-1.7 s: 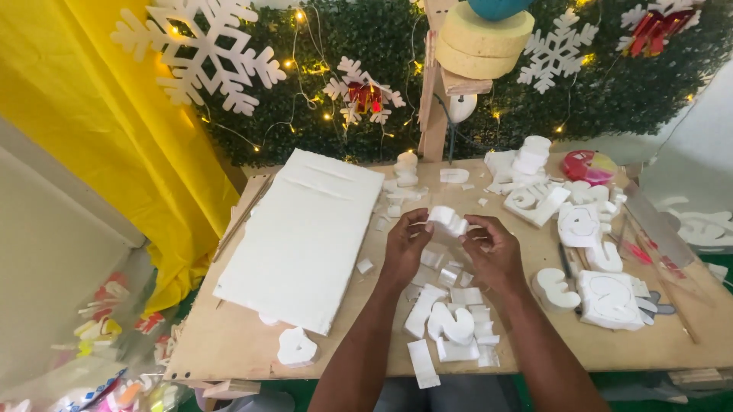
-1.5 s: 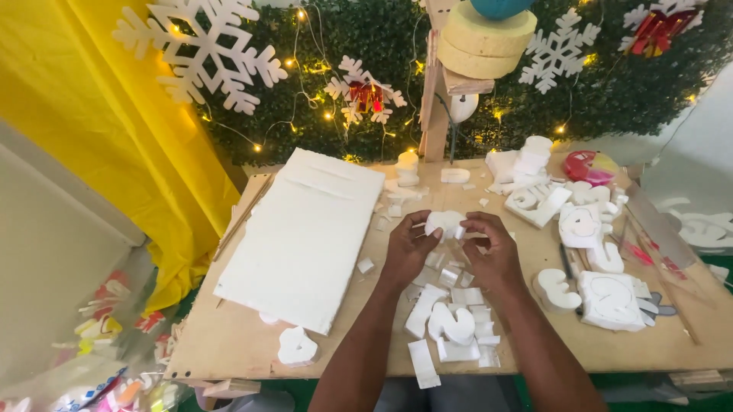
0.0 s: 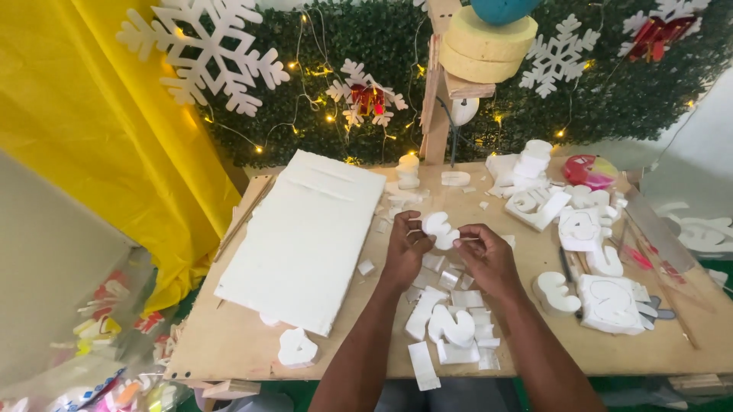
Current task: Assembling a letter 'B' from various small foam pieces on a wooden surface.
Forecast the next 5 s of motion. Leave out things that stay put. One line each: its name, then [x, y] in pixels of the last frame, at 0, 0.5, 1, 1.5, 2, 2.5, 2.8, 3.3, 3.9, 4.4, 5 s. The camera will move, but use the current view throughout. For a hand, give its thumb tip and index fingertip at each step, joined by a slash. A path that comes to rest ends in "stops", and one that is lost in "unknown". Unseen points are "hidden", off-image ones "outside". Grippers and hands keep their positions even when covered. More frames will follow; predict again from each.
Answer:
left hand: [431, 236]/[420, 216] [429, 240]/[425, 237] [429, 238]/[425, 243] [425, 237]/[424, 238] stops
right hand: [458, 245]/[459, 232] [465, 237]/[465, 227] [448, 249]/[456, 226] [451, 243]/[458, 221] stops

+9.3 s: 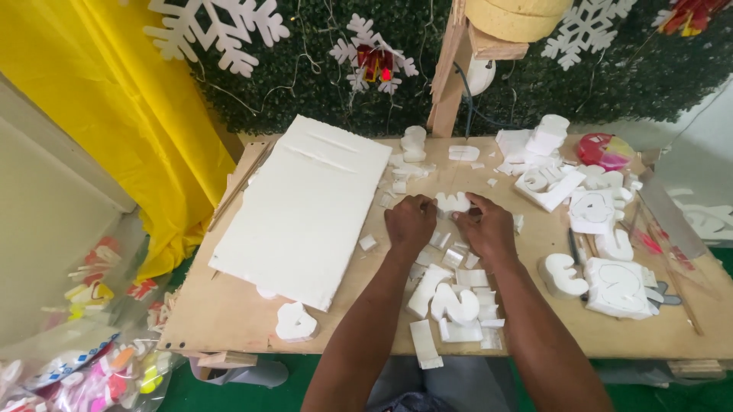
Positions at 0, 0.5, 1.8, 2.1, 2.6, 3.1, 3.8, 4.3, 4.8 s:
left hand: [428, 207]/[430, 207] [428, 207]/[430, 206] [427, 205]/[429, 207] [427, 204]/[428, 205] [427, 204]/[428, 205] [427, 207]/[427, 208] [440, 208]/[439, 198] [449, 208]/[442, 195] [445, 208]/[439, 189]
right hand: [457, 213]/[468, 196] [456, 212]/[468, 196] [457, 210]/[467, 193] [455, 211]/[465, 193] [456, 208]/[465, 192] [456, 211]/[465, 193] [463, 218]/[482, 188] stops

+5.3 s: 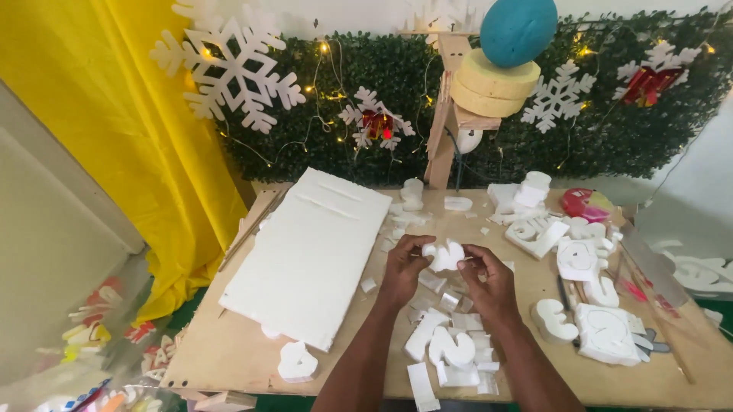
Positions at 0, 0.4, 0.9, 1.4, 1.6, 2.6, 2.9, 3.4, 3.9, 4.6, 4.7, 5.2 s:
white foam letter B cutout shaped like a 3: [443, 255] [445, 255] [448, 253] [456, 254] stops
left hand: [431, 256]/[433, 238] [433, 262]/[437, 242] [435, 263]/[433, 243] [447, 265]/[439, 249] [447, 264]/[437, 253] [448, 256]/[438, 251] stops

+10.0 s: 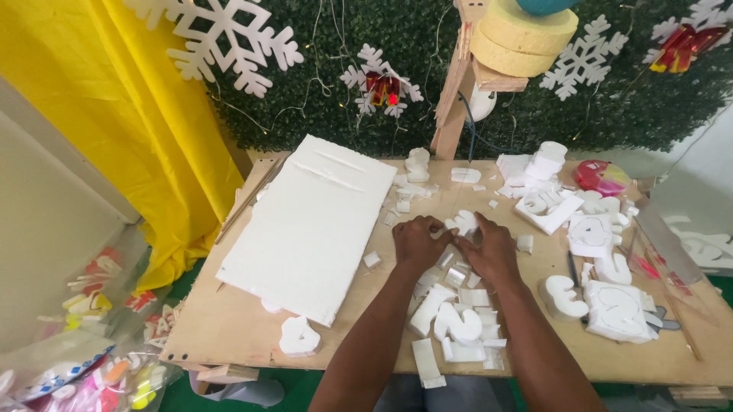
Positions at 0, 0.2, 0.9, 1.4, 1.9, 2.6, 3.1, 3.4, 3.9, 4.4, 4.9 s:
white foam letter B cutout shaped like a 3: [462, 222] [461, 222] [463, 221] [465, 224] [468, 228] [467, 220] [458, 225] [448, 222] [435, 225] [433, 225] [439, 231]
left hand: [453, 232]/[442, 229] [454, 232]/[441, 228] [455, 230]/[443, 226] [455, 230]/[445, 227] [455, 234]/[447, 228] [454, 233]/[446, 215] [446, 226]/[443, 212] [448, 229]/[443, 207] [427, 221]/[424, 206] [422, 220]/[424, 207] [446, 243]/[435, 215]
right hand: [460, 240]/[476, 216] [461, 238]/[477, 215] [460, 237]/[480, 216] [461, 240]/[483, 221] [469, 237]/[487, 225] [479, 229]/[490, 225] [467, 237]/[479, 216] [454, 241]/[462, 227] [448, 250]/[450, 235] [432, 266]/[429, 265] [464, 246]/[460, 246]

